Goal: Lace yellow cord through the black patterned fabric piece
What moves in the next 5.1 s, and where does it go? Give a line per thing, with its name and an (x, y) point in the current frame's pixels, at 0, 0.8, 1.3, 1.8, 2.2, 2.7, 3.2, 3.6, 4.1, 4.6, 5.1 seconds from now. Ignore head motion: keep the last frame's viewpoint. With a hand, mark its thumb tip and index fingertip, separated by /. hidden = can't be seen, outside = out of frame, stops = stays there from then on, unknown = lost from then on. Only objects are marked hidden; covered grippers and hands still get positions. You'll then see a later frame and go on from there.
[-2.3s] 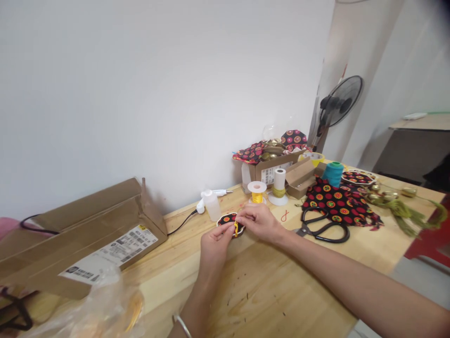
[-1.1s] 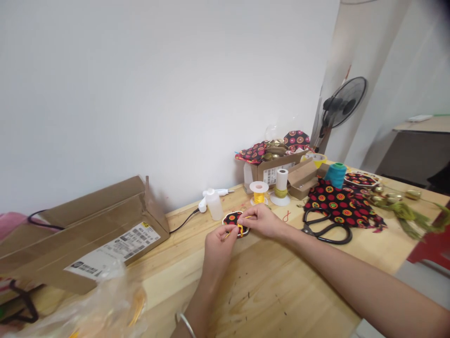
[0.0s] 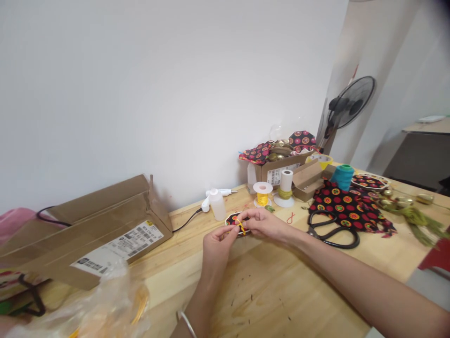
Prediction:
right hand: (243, 225)/(238, 225) (243, 227)/(238, 228) (242, 228)/(238, 227) (243, 228)/(242, 228) (242, 229)/(242, 229) (242, 229)/(241, 230) (242, 228)/(242, 230) (240, 229)/(239, 230) (239, 229)/(240, 230) (248, 232)/(250, 235) (241, 232)/(241, 223)

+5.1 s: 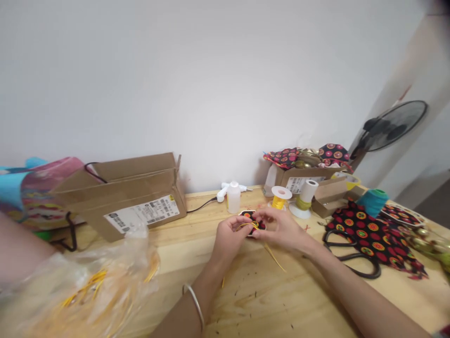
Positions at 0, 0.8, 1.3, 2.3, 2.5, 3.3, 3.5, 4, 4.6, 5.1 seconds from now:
left hand: (253, 225)/(252, 221) (253, 224)/(255, 221) (253, 223)/(256, 222) (257, 224)/(259, 225) (259, 224)/(261, 228) (262, 224)/(262, 222) (261, 224)/(262, 223) (261, 226)/(262, 223) (258, 227)/(260, 230) (258, 226)/(262, 229)
right hand: (256, 228)/(256, 220) (261, 214)/(258, 218) (261, 212)/(259, 216) (259, 214)/(258, 219) (259, 214)/(257, 220) (263, 212)/(262, 219) (263, 212)/(262, 218) (262, 211)/(264, 220) (257, 216)/(259, 224) (258, 216)/(258, 222)

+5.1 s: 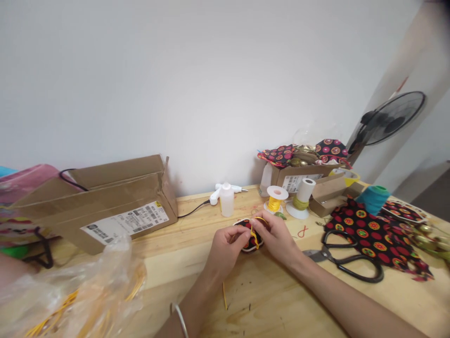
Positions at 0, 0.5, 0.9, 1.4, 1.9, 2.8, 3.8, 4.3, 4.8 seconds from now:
right hand: (252, 220)/(252, 227) (251, 221)/(251, 228) (255, 219)/(256, 226) (255, 217)/(258, 226) (256, 215)/(257, 225) (255, 217)/(259, 226) (247, 229)/(249, 226) (250, 223)/(250, 230) (249, 224)/(249, 231)

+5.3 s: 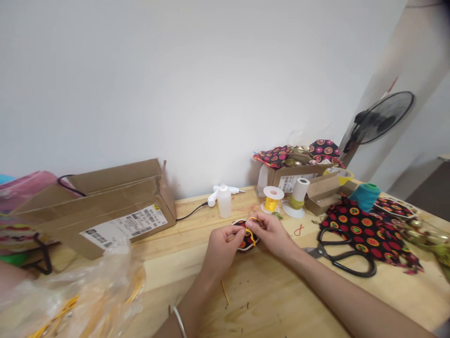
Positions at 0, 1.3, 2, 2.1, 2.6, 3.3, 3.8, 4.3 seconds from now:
yellow cord: (250, 234) (250, 234) (251, 236) (251, 235) (246, 232) (246, 230) (244, 228) (242, 230)
left hand: (247, 229)/(252, 232) (250, 233)/(257, 233) (249, 237)/(254, 251) (248, 236)/(253, 251) (243, 232)/(250, 241) (244, 227)/(253, 234) (243, 226)/(251, 232) (241, 228)/(248, 226)

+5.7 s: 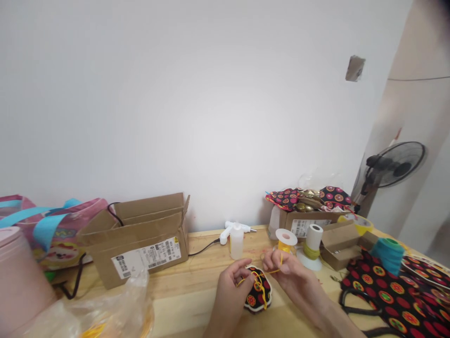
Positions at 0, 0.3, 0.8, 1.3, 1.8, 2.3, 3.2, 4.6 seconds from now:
left hand: (256, 274)/(252, 262) (256, 276)/(254, 263) (258, 278)/(261, 278) (264, 281)/(265, 283) (260, 270)/(261, 277) (257, 269)/(260, 273) (260, 271)/(260, 276) (261, 278)/(261, 284)
right hand: (279, 265)/(280, 270) (257, 278)/(259, 278) (263, 266)/(265, 280) (266, 256)/(269, 270) (273, 253)/(271, 255) (272, 254)/(271, 257) (260, 269)/(257, 278) (260, 270)/(257, 275)

